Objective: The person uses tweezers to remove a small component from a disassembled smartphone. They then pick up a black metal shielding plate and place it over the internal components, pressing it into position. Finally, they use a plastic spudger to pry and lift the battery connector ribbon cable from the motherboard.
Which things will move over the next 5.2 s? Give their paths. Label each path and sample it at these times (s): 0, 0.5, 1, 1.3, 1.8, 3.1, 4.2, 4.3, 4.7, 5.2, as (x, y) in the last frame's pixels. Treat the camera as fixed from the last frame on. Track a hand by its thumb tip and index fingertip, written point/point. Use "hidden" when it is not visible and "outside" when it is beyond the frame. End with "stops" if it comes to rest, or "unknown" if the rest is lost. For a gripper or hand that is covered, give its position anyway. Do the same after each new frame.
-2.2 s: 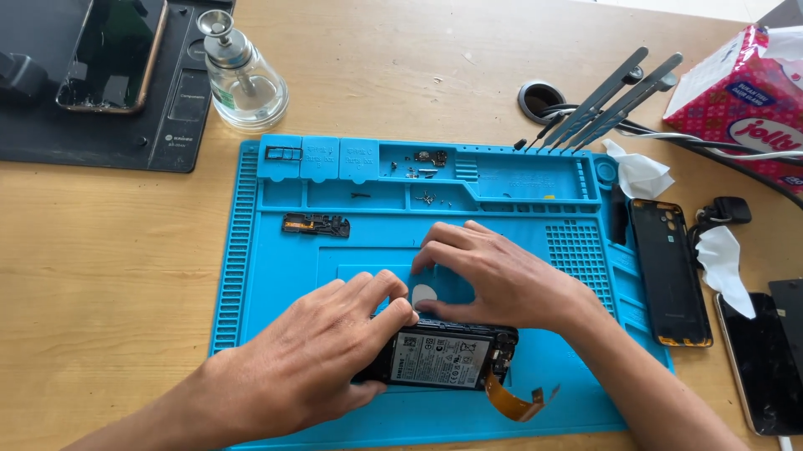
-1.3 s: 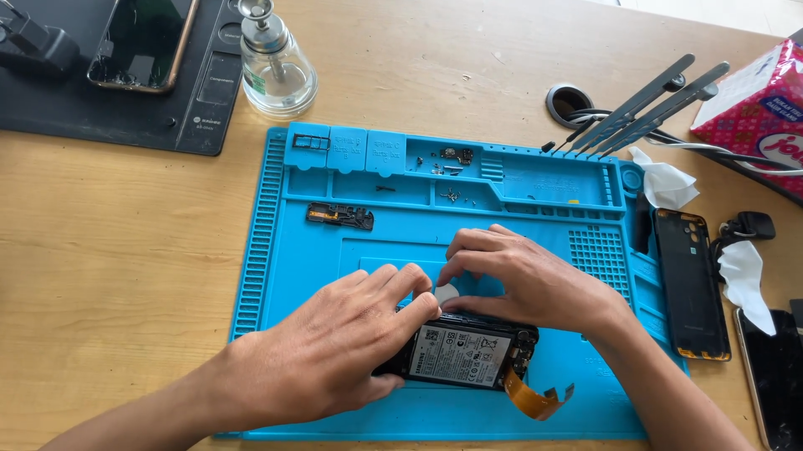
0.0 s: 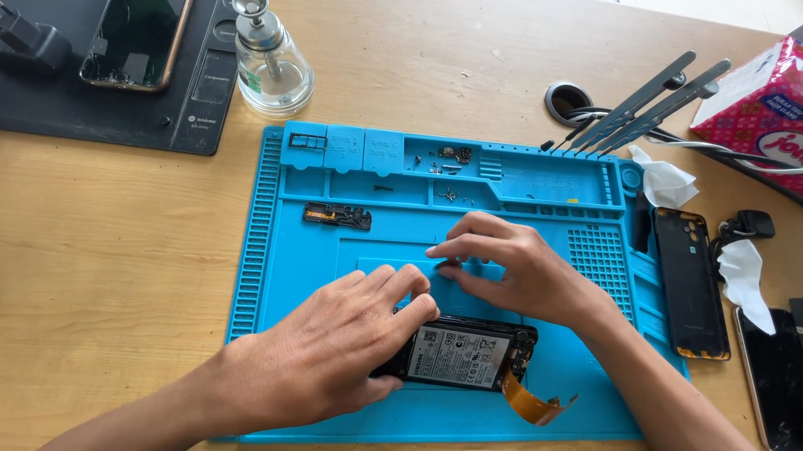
disassembled smartphone: (449, 352) (445, 345) (454, 337) (446, 335) (441, 336) stops
gray pry pick: (448, 264) (468, 234) (471, 245) (472, 243) (423, 285) (414, 287) (408, 281) (412, 282) (418, 277) (433, 254)
black shielding plate: (395, 361) (393, 344) (407, 339) (396, 331) (396, 331) (396, 331) (396, 331) (396, 331) (393, 330) (336, 303)
left hand: (400, 387)/(432, 315) (405, 389)/(422, 306) (419, 378)/(435, 289) (360, 386)/(403, 274) (364, 358)/(380, 298) (363, 359)/(379, 297) (365, 358)/(376, 297) (364, 357)/(377, 297) (377, 330)/(382, 300) (332, 277)/(355, 275)
right hand: (444, 273)/(428, 258) (460, 243)/(454, 232) (464, 254)/(453, 245) (481, 256)/(479, 236) (432, 291)/(432, 287) (424, 288)/(421, 286) (414, 282)/(417, 280) (413, 282)/(415, 280) (424, 277)/(413, 266) (441, 259)/(432, 244)

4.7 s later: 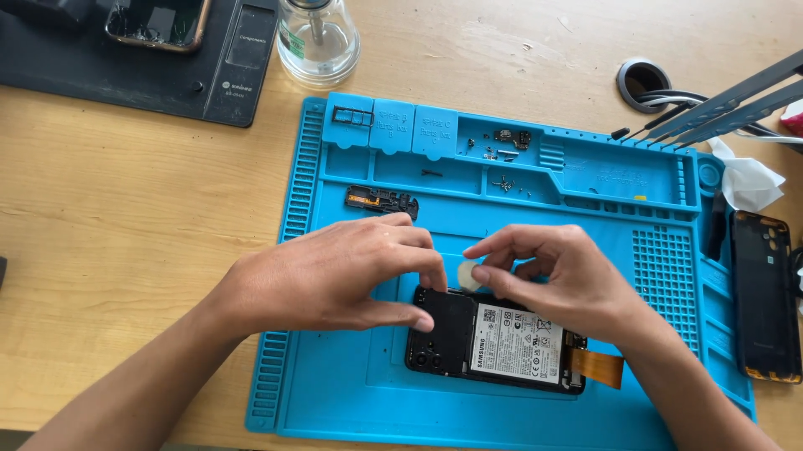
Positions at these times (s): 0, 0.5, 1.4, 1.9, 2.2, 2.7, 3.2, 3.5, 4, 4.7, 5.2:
gray pry pick: (469, 274) (487, 250) (495, 250) stops
black shielding plate: (442, 332) (391, 306) (340, 295) stops
orange ribbon cable: (597, 367) (597, 367) (597, 367) (597, 367) (597, 367) (543, 351) (494, 317) (513, 333) (515, 347) (511, 350) (520, 348)
left hand: (429, 334)/(432, 299) (390, 279)/(412, 276) (415, 287)/(423, 281) (452, 340)/(463, 332) (444, 358)/(470, 327) (449, 346)/(466, 329) (457, 319)/(452, 311) (452, 327)/(447, 315) (454, 355)/(446, 318) (464, 381)/(448, 318) (506, 371)/(492, 294)
right hand: (477, 276)/(463, 262) (496, 257)/(486, 239) (511, 246)/(518, 251) (578, 302)/(563, 305) (591, 335)/(575, 330) (555, 351)/(518, 368) (488, 341)/(477, 321) (489, 346)/(484, 317) (481, 335)/(480, 329) (481, 334)/(469, 328) (479, 330)/(477, 316)

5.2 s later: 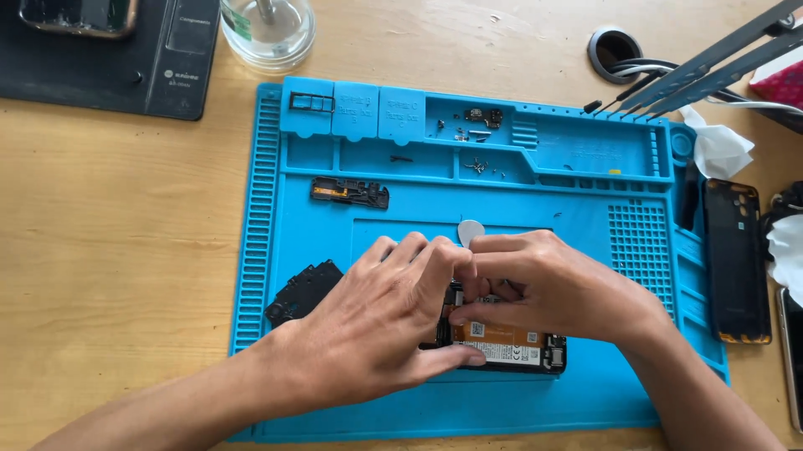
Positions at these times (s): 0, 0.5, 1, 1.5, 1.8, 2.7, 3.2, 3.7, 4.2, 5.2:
orange ribbon cable: (498, 335) (513, 334) (561, 355) (549, 354) (506, 353) (494, 333) (490, 334) (489, 336) (490, 337) (455, 333)
left hand: (485, 359)/(467, 282) (470, 375)/(457, 295) (460, 383)/(502, 317) (464, 380)/(498, 324) (465, 380)/(488, 320) (435, 389)/(454, 288) (394, 362)/(421, 262) (415, 343)/(416, 275) (432, 305)/(420, 284) (433, 299)/(421, 285)
right hand: (456, 319)/(453, 305) (482, 334)/(476, 301) (534, 334)/(522, 332) (523, 333)/(526, 331) (509, 338)/(507, 320) (465, 331)/(477, 318) (464, 326)/(449, 322) (471, 334)/(440, 325) (473, 335)/(444, 322) (480, 335)/(455, 324)

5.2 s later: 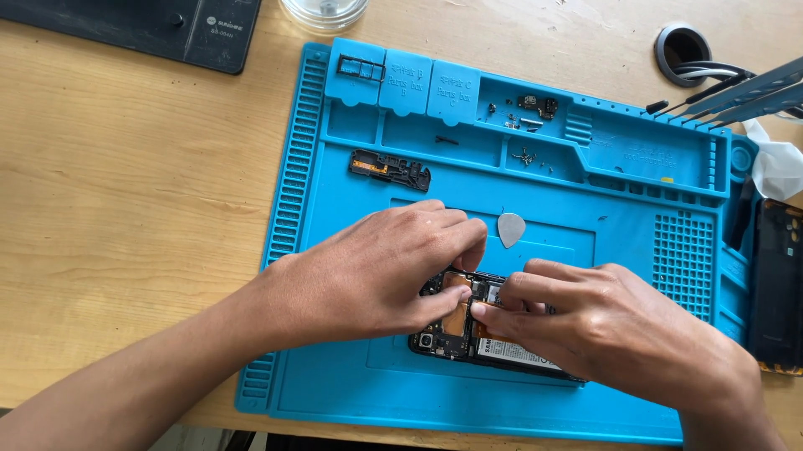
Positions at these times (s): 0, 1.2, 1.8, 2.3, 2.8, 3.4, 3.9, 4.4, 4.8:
orange ribbon cable: (484, 330) (485, 331) (488, 331) (474, 328) (480, 329) (485, 330) (493, 332) (493, 334) (522, 341)
left hand: (471, 292)/(459, 277) (469, 288)/(461, 281) (469, 278)/(462, 274) (473, 274)/(465, 270) (474, 277)/(464, 276) (466, 288)/(464, 281) (448, 290)/(468, 281) (433, 383)/(465, 280) (418, 346)/(476, 266)
right hand: (510, 334)/(485, 320) (507, 337)/(484, 326) (496, 338)/(491, 318) (497, 356)/(476, 312) (494, 345)/(472, 323) (490, 334)/(476, 317) (499, 332)/(485, 316) (503, 328)/(486, 319) (507, 326)/(515, 268)

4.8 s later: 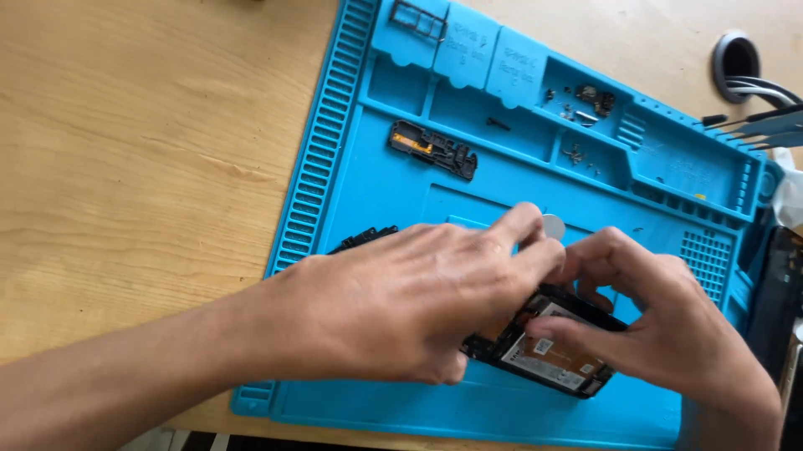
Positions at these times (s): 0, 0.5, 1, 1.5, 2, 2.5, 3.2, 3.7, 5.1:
disassembled smartphone: (532, 333) (584, 268) (595, 297) (590, 315) (592, 320) (591, 320) (597, 333) (599, 333) (599, 322)
orange ribbon cable: (558, 355) (563, 285) (577, 327) (589, 339) (593, 345) (592, 342) (569, 347) (567, 350) (569, 333)
left hand: (455, 355)/(534, 274) (642, 317)/(612, 176) (641, 323)/(638, 256) (619, 330)/(623, 299) (620, 339)/(605, 313) (618, 336)/(621, 307) (637, 357)/(629, 326) (638, 363)/(642, 324) (643, 343)/(659, 313)
right hand: (543, 336)/(556, 276) (617, 234)/(587, 192) (609, 295)/(600, 239) (590, 317)/(591, 296) (597, 328)/(590, 305) (597, 325)/(585, 291) (597, 348)/(596, 329) (600, 349)/(600, 332) (602, 333)/(581, 304)

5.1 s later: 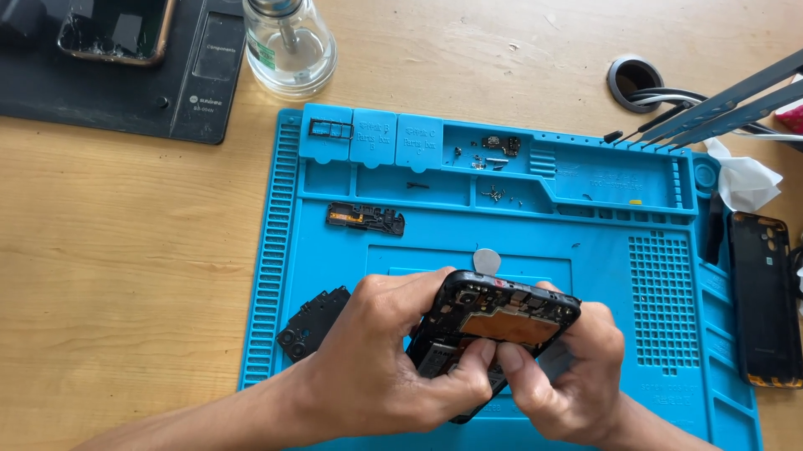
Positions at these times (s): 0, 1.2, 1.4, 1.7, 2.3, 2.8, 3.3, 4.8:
disassembled smartphone: (491, 338) (469, 324) (472, 321) (474, 319) (468, 310) (468, 307) (473, 314) (484, 324)
left hand: (491, 350)/(506, 322) (477, 308)/(487, 280) (480, 308)/(491, 267) (484, 319)/(495, 269) (480, 310)/(488, 251) (483, 316)/(492, 245) (490, 322)/(499, 262) (491, 353)/(487, 326)
right hand: (509, 348)/(499, 325) (494, 327)/(478, 269) (495, 322)/(480, 265) (495, 322)/(483, 268) (503, 301)/(521, 276) (498, 301)/(508, 296) (503, 302)/(515, 296) (506, 332)/(572, 269)

